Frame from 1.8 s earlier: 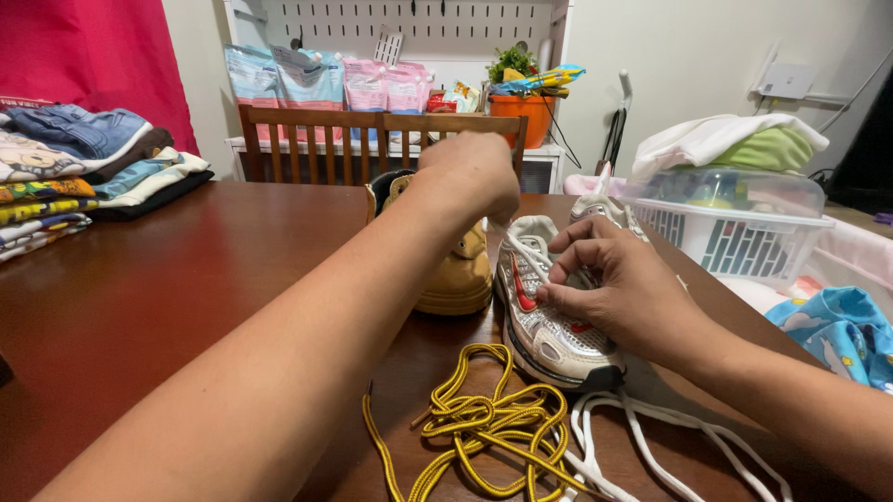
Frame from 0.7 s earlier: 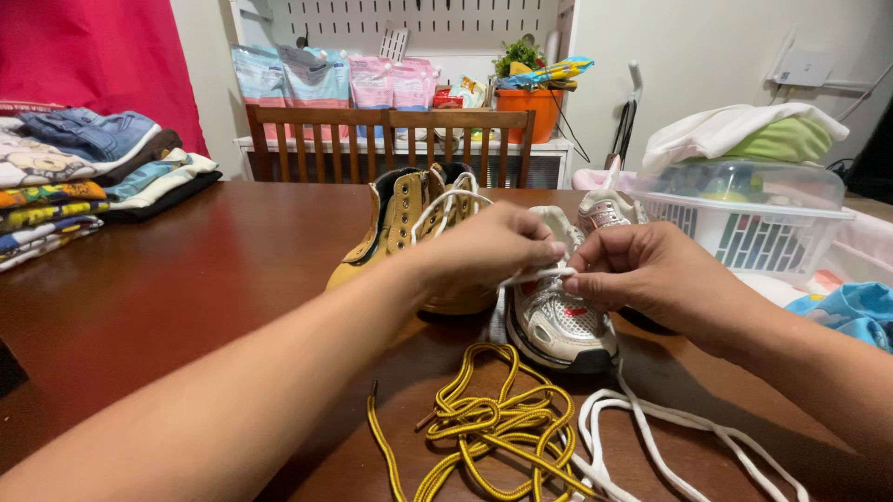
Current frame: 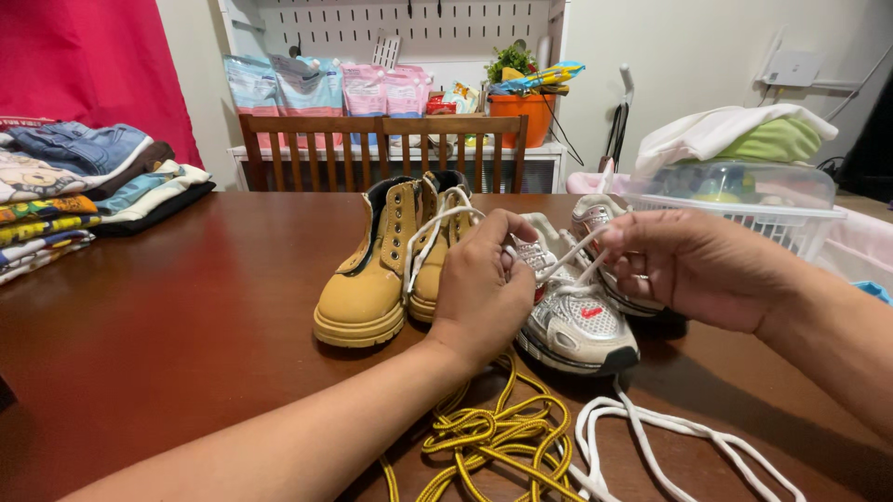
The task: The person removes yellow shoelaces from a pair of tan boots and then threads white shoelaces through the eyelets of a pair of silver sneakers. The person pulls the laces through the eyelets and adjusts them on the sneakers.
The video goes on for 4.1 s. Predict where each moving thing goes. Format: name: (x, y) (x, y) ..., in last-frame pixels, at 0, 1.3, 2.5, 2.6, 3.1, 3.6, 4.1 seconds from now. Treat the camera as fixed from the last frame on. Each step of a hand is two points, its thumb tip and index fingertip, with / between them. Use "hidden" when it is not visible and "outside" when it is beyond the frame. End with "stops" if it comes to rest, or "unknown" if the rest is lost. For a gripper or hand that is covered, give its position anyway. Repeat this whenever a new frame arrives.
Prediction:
white shoelace: (565, 259) (605, 244) (636, 277) (636, 278) (629, 274) (622, 306) (618, 348)
silver sneaker with red logo: (572, 307) (577, 311) (559, 260) (554, 255) (569, 308) (577, 313) (580, 312)
left hand: (516, 260)/(528, 241) (594, 285)/(583, 262) (612, 305)/(603, 299) (605, 307)/(602, 301) (591, 283)/(561, 305) (587, 257)/(573, 283) (586, 275)/(570, 287)
right hand: (616, 232)/(605, 238) (682, 150)/(662, 163) (710, 182)/(701, 163) (712, 183)/(704, 168) (723, 205)/(710, 187) (673, 199)/(650, 179) (648, 227)/(615, 205)

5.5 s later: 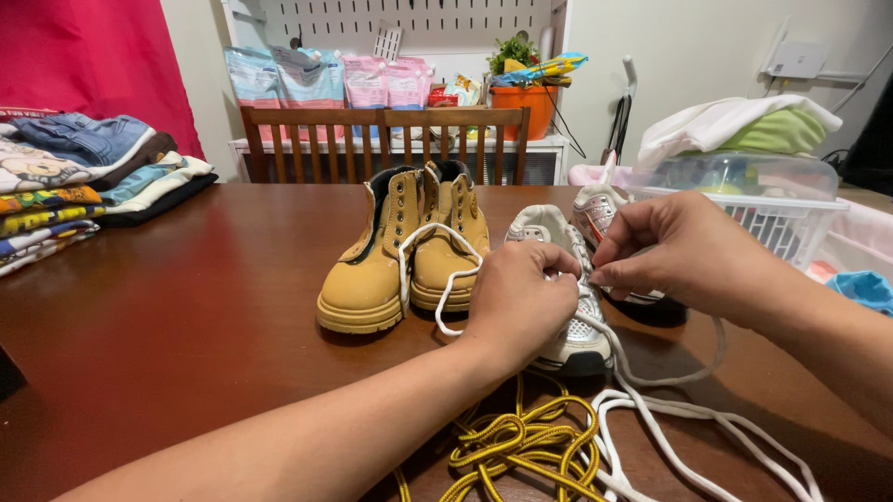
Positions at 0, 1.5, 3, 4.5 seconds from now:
white shoelace: (608, 335) (600, 328) (540, 290) (546, 227)
silver sneaker with red logo: (579, 304) (576, 307) (558, 301) (570, 302)
left hand: (566, 279)/(575, 267) (577, 282)/(567, 281) (492, 216)/(498, 221) (562, 244)/(569, 252)
right hand: (596, 276)/(603, 271) (584, 288)/(565, 260) (557, 278)/(568, 261) (532, 164)/(526, 181)

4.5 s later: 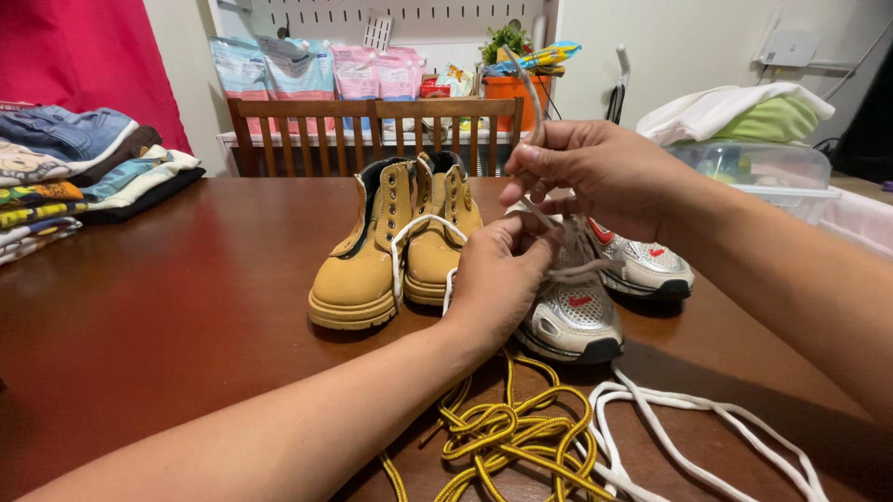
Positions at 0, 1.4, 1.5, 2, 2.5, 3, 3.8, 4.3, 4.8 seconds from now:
white shoelace: (541, 216) (502, 208) (503, 207) (507, 209) (507, 201) (514, 200) (524, 198) (528, 189) (540, 185)
left hand: (559, 234)/(565, 242) (554, 238)/(552, 235) (558, 244)/(559, 243) (545, 222)/(554, 236) (540, 215)/(550, 223) (547, 230)/(549, 203) (555, 251)/(547, 208) (533, 249)/(537, 211) (549, 246)/(557, 237)
right hand: (527, 151)/(521, 170) (545, 219)/(544, 223) (543, 213)/(542, 217) (564, 224)/(559, 234) (557, 245)/(545, 250) (548, 213)/(543, 220) (568, 247)/(565, 257) (562, 237)/(556, 247) (564, 220)/(559, 228)

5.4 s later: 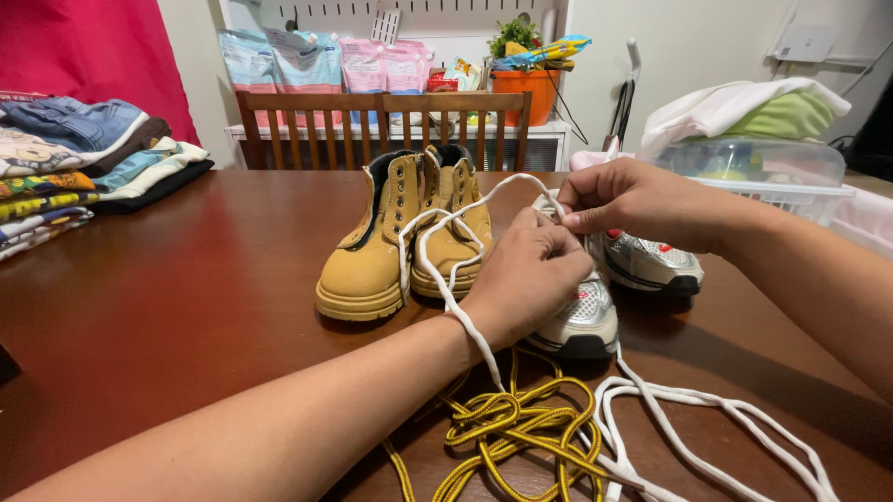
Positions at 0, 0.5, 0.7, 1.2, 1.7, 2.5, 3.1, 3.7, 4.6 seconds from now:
white shoelace: (541, 187) (549, 178) (550, 176) (557, 172) (549, 222) (555, 247) (557, 232) (536, 225) (549, 207)
silver sneaker with red logo: (583, 296) (581, 293) (580, 291) (581, 282) (568, 284) (571, 286) (565, 286) stops
left hand: (582, 260)/(574, 269) (576, 263)/(569, 266) (578, 262)/(568, 267) (568, 251)/(574, 237) (548, 251)/(548, 236) (553, 264)/(551, 251) (548, 242)/(545, 233) (491, 191)/(494, 186) (525, 208)/(525, 202)
right hand: (565, 226)/(563, 234) (576, 213)/(569, 217) (576, 208)/(569, 214) (577, 205)/(570, 206) (581, 227)/(567, 231) (571, 262)/(575, 259) (580, 256)/(582, 250) (589, 279)/(593, 271) (579, 223)/(582, 233)

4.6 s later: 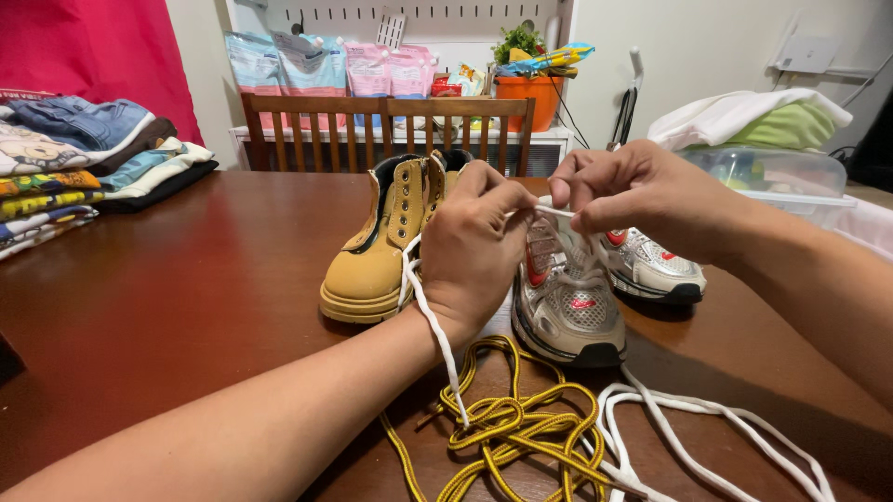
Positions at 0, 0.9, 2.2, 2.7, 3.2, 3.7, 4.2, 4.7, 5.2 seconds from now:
white shoelace: (554, 213) (565, 211) (479, 208) (493, 232) (483, 233) (486, 254) (499, 284) (508, 295) (509, 290)
left hand: (530, 214)/(530, 208) (546, 199)/(528, 206) (512, 174)/(490, 158) (537, 251)/(550, 237) (555, 226)/(551, 232) (551, 263)/(547, 260) (553, 273)/(542, 268) (551, 279)/(534, 271) (550, 273)/(547, 244)
right hand: (584, 230)/(587, 240) (569, 202)/(545, 188) (579, 173)/(571, 178) (573, 185)/(567, 181) (567, 218)/(554, 205) (574, 271)/(566, 264) (569, 269)/(567, 264) (566, 271)/(567, 260) (567, 275)/(557, 271)

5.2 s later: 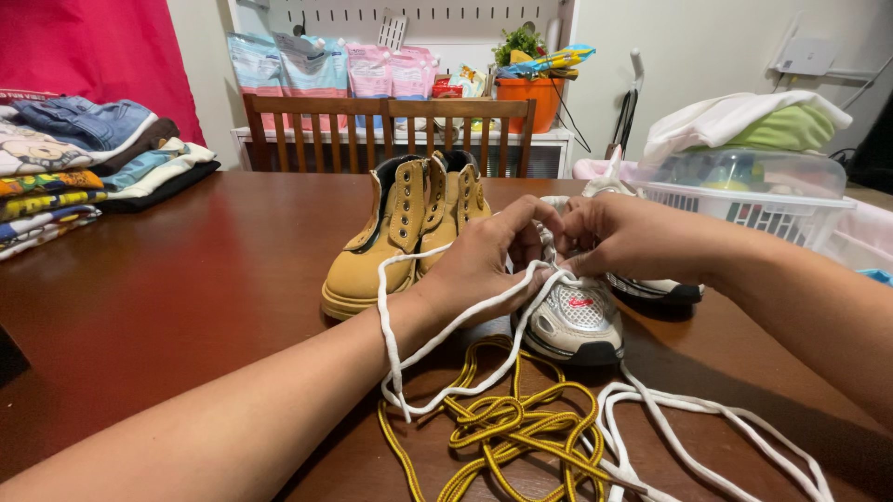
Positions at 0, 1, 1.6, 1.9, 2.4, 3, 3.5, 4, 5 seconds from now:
white shoelace: (509, 290) (563, 257) (546, 282) (559, 258) (543, 260) (549, 257) (544, 254) (549, 259) (561, 255)
left hand: (551, 273)/(548, 244) (541, 271)/(551, 247) (542, 271)/(550, 249) (533, 273)/(547, 249) (526, 273)/(548, 243) (554, 269)/(540, 261) (526, 245)/(527, 231) (542, 259)/(537, 250) (546, 268)/(559, 242)
right hand: (567, 275)/(558, 271) (638, 182)/(637, 188) (563, 268)/(561, 256) (590, 209)/(598, 209) (579, 222)/(578, 222) (563, 262)/(572, 258) (566, 262)/(569, 254) (564, 262)/(572, 257) (574, 247)/(580, 250)

